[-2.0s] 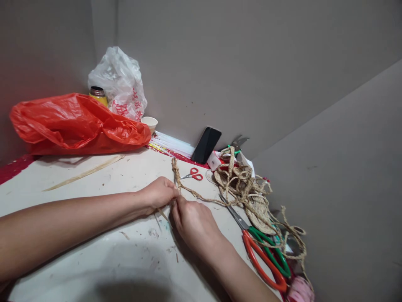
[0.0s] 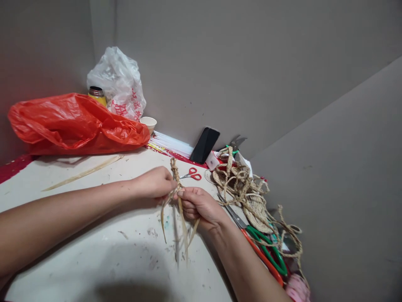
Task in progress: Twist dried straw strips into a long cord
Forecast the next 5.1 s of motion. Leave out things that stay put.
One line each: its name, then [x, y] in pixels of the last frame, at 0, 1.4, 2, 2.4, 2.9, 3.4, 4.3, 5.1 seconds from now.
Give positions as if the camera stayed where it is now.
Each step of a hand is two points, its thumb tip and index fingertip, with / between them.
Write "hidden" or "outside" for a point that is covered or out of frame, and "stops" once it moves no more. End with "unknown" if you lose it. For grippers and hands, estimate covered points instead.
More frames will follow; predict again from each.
dried straw strip: [87, 173] [87, 173] [87, 173] [87, 173] [87, 173] [110, 190] [162, 227] [169, 232]
thin dried straw strip: [80, 176] [80, 176] [80, 176] [80, 176] [80, 176] [105, 193] [160, 231] [167, 238]
left hand: [177, 192]/[173, 198] [179, 196]/[173, 201] [185, 197]/[176, 200] [179, 203]/[174, 203] [177, 192]/[171, 196] [114, 166]/[114, 167] [171, 195]/[170, 190] [178, 199]/[173, 196]
right hand: [177, 192]/[181, 200] [178, 209]/[179, 223] [183, 186]/[182, 200] [176, 191]/[180, 203] [178, 190]/[177, 197] [175, 192]/[182, 199] [180, 191]/[183, 197] [175, 192]/[175, 202]

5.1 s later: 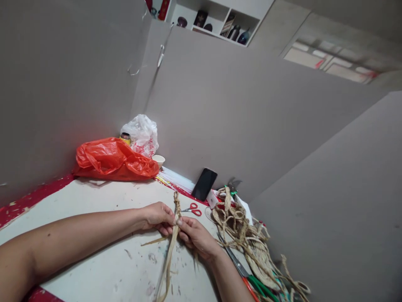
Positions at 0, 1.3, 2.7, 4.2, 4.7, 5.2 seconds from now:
dried straw strip: [170, 254] [176, 247] [172, 247] [171, 257] [170, 260] [170, 265]
thin dried straw strip: [168, 258] [99, 188] stops
left hand: [180, 225]/[176, 223] [151, 195]/[147, 197] [184, 218]/[178, 213] [176, 230]/[175, 223] [172, 229]/[173, 223] [172, 234]/[173, 224]

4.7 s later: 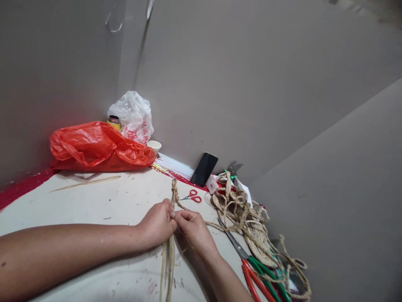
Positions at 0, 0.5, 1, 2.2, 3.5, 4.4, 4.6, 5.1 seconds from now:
dried straw strip: [171, 260] [171, 264] [185, 246] [185, 256] [179, 261] [184, 246] [187, 256] [204, 257]
left hand: [171, 222]/[172, 216] [171, 228]/[172, 217] [176, 207]/[178, 210] [181, 217]/[175, 227] [177, 217]/[171, 224] [181, 220]/[177, 224] [184, 218]/[178, 223] [184, 220]/[179, 227]
right hand: [171, 211]/[169, 223] [170, 215]/[172, 224] [178, 209]/[178, 215] [176, 219]/[179, 195] [177, 223]/[183, 234] [171, 249]/[178, 266] [186, 210]/[188, 226] [179, 211]/[180, 227]

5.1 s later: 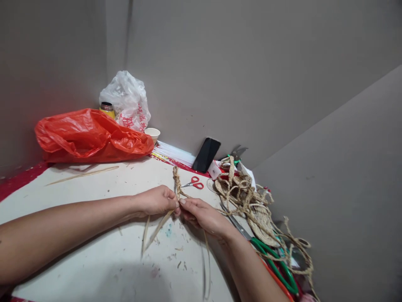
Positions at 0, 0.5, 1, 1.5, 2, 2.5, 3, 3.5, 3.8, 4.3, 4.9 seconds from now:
dried straw strip: [206, 243] [212, 237] hidden hidden hidden hidden hidden hidden hidden hidden hidden
left hand: [185, 208]/[180, 215] [184, 206]/[177, 210] [182, 204]/[176, 207] [180, 202]/[178, 212] [183, 204]/[176, 213] [180, 200]/[174, 208] [183, 204]/[179, 212] [181, 205]/[178, 213] [179, 207]/[175, 214] [180, 206]/[171, 211] [181, 208]/[175, 212]
right hand: [179, 199]/[181, 214] [186, 201]/[181, 205] [178, 208]/[187, 216] [188, 210]/[198, 218] [179, 203]/[180, 206] [180, 205]/[184, 213] [185, 206]/[186, 216] [185, 205]/[185, 211] [185, 206]/[189, 216] [173, 214]/[170, 224] [188, 210]/[189, 190]

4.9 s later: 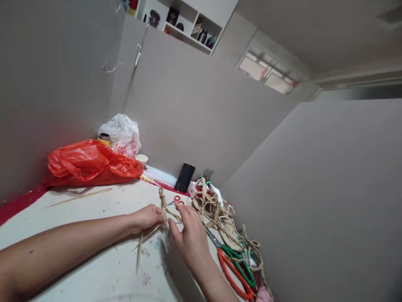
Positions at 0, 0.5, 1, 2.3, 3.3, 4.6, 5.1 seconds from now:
left hand: [169, 220]/[164, 224] [173, 220]/[166, 226] [172, 222]/[166, 225] [169, 227]/[169, 231] [167, 220]/[164, 228] [172, 223]/[166, 227] [168, 229]/[164, 230]
right hand: [175, 219]/[175, 204] [164, 223]/[161, 220] [168, 220]/[168, 230] [167, 220]/[171, 226] [166, 224]/[165, 232] [172, 212]/[170, 223] [163, 220]/[167, 230]

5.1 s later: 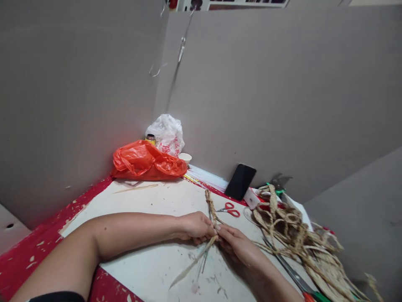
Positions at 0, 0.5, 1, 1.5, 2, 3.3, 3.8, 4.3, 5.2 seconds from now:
twisted straw cord: [212, 211] [218, 212] [217, 212] [216, 211] [218, 212] [218, 210] [219, 209] [217, 208] [220, 210]
thin dried straw strip: [136, 188] [136, 188] [149, 189] [162, 191] [175, 235] [183, 244] [183, 245] [177, 249] [173, 258]
left hand: [220, 237]/[216, 238] [213, 231]/[206, 234] [156, 184]/[156, 187] [168, 187]/[164, 187] [194, 208]/[186, 207] [222, 235]/[212, 230] [220, 234]/[214, 228] [211, 229]/[212, 228] [222, 236]/[216, 214]

